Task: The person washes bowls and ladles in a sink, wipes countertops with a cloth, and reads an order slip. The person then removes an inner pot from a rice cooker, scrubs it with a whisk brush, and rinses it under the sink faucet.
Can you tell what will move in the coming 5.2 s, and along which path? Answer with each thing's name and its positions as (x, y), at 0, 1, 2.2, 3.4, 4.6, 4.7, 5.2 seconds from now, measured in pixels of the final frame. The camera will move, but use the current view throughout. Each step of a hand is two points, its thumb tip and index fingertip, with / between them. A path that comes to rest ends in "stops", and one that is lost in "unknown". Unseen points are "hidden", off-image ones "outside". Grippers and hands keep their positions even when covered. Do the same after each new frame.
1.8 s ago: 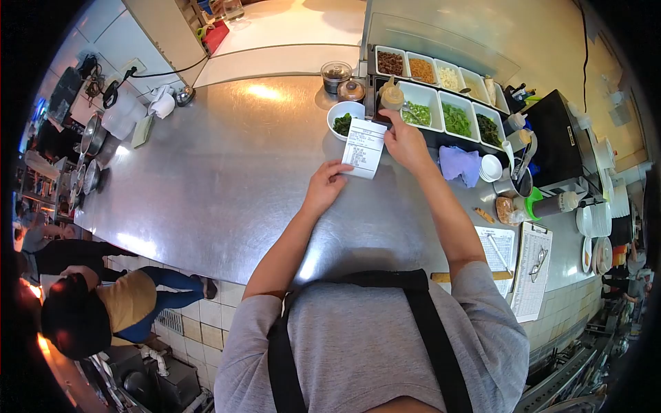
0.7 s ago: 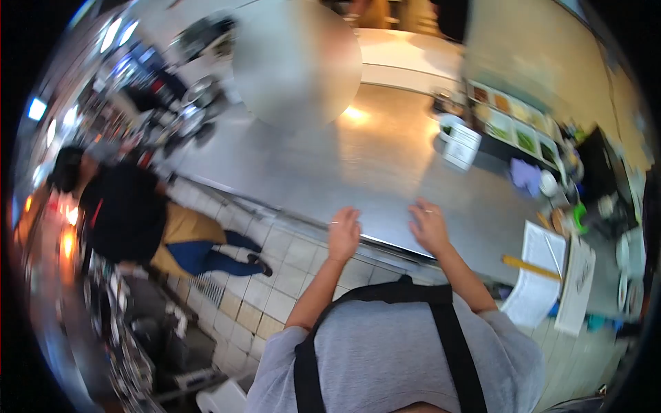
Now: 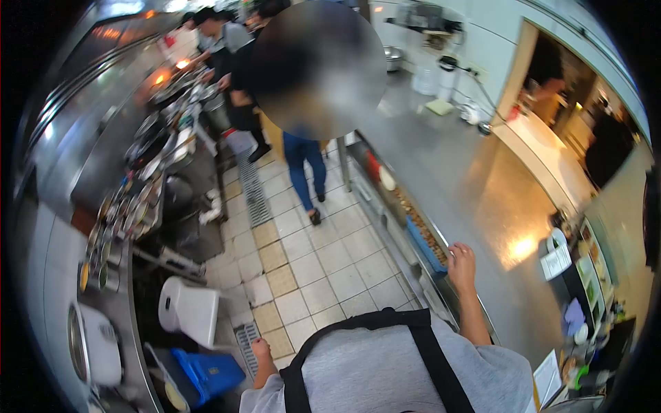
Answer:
left hand: (264, 340)/(264, 338) (357, 391)/(358, 390) outside unknown
right hand: (452, 255)/(451, 249) (379, 251)/(368, 243) (99, 362)/(92, 363) (81, 356)/(79, 352) (81, 354)/(79, 351) (81, 355)/(79, 352) (77, 367)/(73, 367)

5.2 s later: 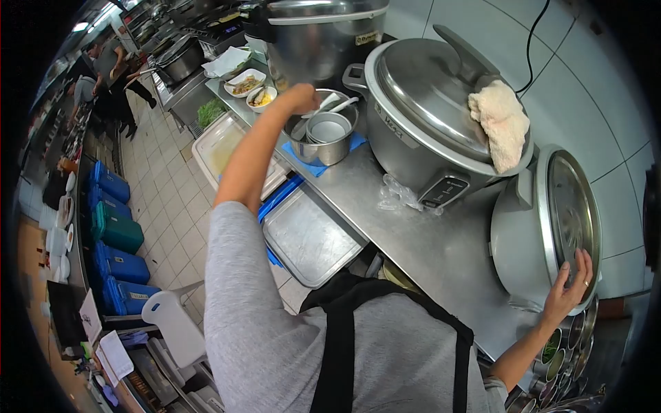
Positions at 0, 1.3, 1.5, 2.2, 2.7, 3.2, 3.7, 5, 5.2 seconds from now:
cream towel: (500, 122) (500, 122) (500, 122) (500, 122) (500, 122) (511, 126) (481, 67) outside outside
domed steel rice cooker lid with long handle: (442, 95) (442, 95) (442, 95) (442, 95) (442, 95) (442, 95) (469, 106) (417, 31) (419, 33)
white slotted rice paddle: hidden hidden hidden hidden hidden (445, 337) (534, 285) (511, 141) (491, 136)
gray plastic tub of rice: (398, 275) (409, 309) stops
left hand: (315, 106)/(317, 102) (360, 291)/(358, 284) (360, 291)/(357, 285) (346, 291)/(348, 285) (416, 211)/(423, 207) (512, 130)/(508, 108) (466, 65)/(490, 53) outside outside
right hand: (571, 264)/(580, 251) (400, 309)/(412, 299) (415, 310)/(420, 304) (442, 289)/(452, 285) (440, 297)/(450, 290) (451, 362)/(451, 355) (532, 325)/(543, 305) (518, 144)/(520, 141) (495, 140)/(496, 137)

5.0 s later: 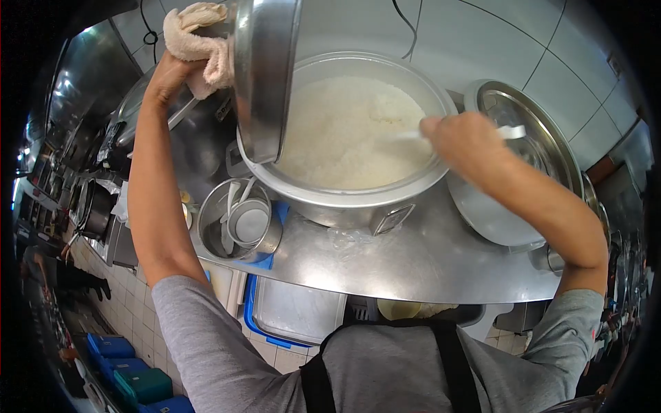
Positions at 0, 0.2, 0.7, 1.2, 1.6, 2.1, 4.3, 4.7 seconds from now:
cream towel: (198, 43) (197, 49) (194, 55) (275, 32) (347, 65) (345, 67) stops
domed steel rice cooker lid with long handle: (263, 74) (267, 76) (280, 75) (346, 79) (352, 122) (348, 120) (359, 80) (359, 80)
white slotted rice paddle: (434, 134) (407, 134) (434, 128) (470, 121) (470, 306) (439, 307) (395, 318) (395, 318)
flat round steel lid: (529, 139) (529, 139) (529, 139) (529, 139) (529, 139) (529, 139) (629, 120) (358, 10)
large metal rice cooker inner pot: (516, 150) (516, 150) (516, 150) (516, 150) (516, 150) (516, 150) hidden outside
left hand: (209, 55)/(204, 34) (207, 59)/(203, 38) (203, 65)/(198, 44) (280, 55)/(284, 19) (333, 77)/(357, 51) (335, 81)/(355, 53) unknown
right hand: (443, 134)/(443, 127) (413, 136)/(413, 131) (395, 105)/(393, 105) (503, 132)/(499, 122) (489, 319)/(486, 309) (448, 315)/(449, 305) unknown

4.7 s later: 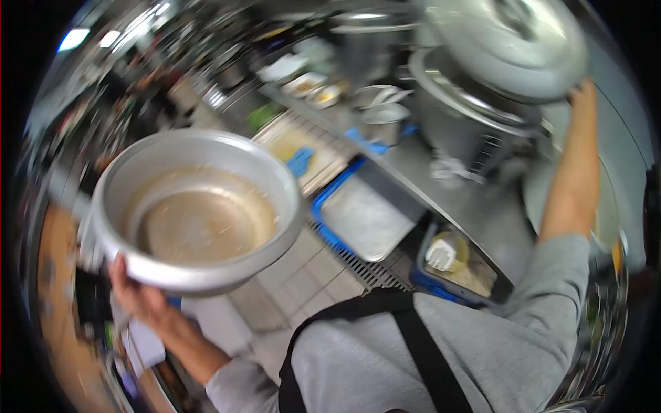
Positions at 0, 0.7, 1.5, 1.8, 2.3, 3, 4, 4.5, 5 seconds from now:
large metal rice cooker inner pot: (198, 210) (171, 253) (155, 156) (153, 159) (151, 130) (143, 106) (164, 76) (184, 62) (191, 57)
left hand: (119, 260)/(119, 246) (142, 287)/(137, 278) (130, 169)/(131, 167) (123, 164)/(124, 163) (130, 145)/(131, 146) (128, 120)/(129, 121) (151, 85)/(152, 86) (170, 66)/(171, 66) (178, 60)/(180, 61)
right hand: (593, 68)/(596, 73) (519, 59)/(522, 60) (213, 138)/(219, 143) (182, 136)/(183, 139) (171, 108)/(173, 108) (156, 91)/(158, 90) (172, 64)/(176, 64) (190, 54)/(193, 55) (200, 48)/(201, 50)

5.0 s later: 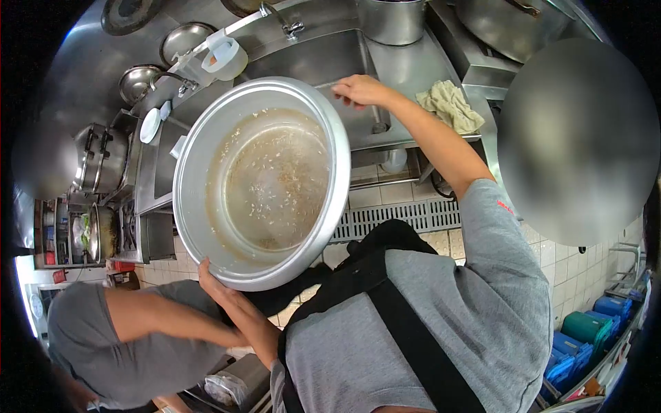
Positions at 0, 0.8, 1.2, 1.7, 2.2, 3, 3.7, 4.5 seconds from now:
large metal rice cooker inner pot: (262, 184) (245, 182) (213, 197) (203, 200) (217, 192) (216, 193) (216, 194) (228, 188)
bamboo whisk brush: hidden (354, 42) (286, 112) (282, 115) (277, 155) (305, 194) (265, 118) (281, 220)
left hand: (207, 260)/(213, 253) (192, 232)/(192, 229) (194, 219)/(191, 213) (192, 226)/(186, 220) (192, 229)/(187, 221) (189, 228)/(185, 220) (193, 226)/(187, 217) (169, 190)/(175, 181)
right hand: (334, 94)/(341, 100) (363, 77)/(358, 46) (300, 127)/(274, 110) (291, 134)/(261, 118) (291, 175)/(266, 158) (305, 189)/(286, 170) (267, 135)/(249, 118) (270, 217)/(254, 221)

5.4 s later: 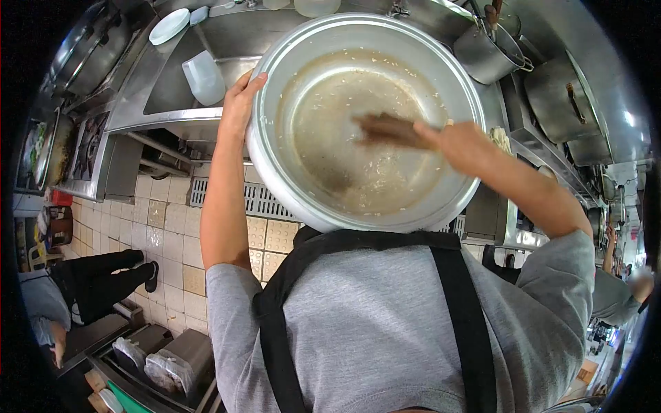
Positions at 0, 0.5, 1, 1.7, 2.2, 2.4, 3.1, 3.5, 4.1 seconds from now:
large metal rice cooker inner pot: (366, 124) (371, 125) (377, 101) (404, 39) (407, 38) (402, 42) (401, 50) (406, 49) (351, 74)
bamboo whisk brush: (403, 132) (418, 162) (510, 117) (489, 105) stops
left hand: (264, 75)/(265, 71) (264, 79)/(263, 79) (270, 16)/(286, 22) outside (379, 13)/(376, 10) (374, 21)/(371, 19) (373, 32)/(368, 31) (378, 32)/(374, 30) (391, 29)/(386, 26)
right hand: (451, 141)/(425, 124) (467, 167)/(443, 146) (518, 151)/(527, 121) (476, 80)/(479, 70) (405, 9)/(402, 14) (407, 13)/(405, 10) (390, 45)/(378, 42) (396, 48)/(386, 43) (365, 132)/(368, 124)

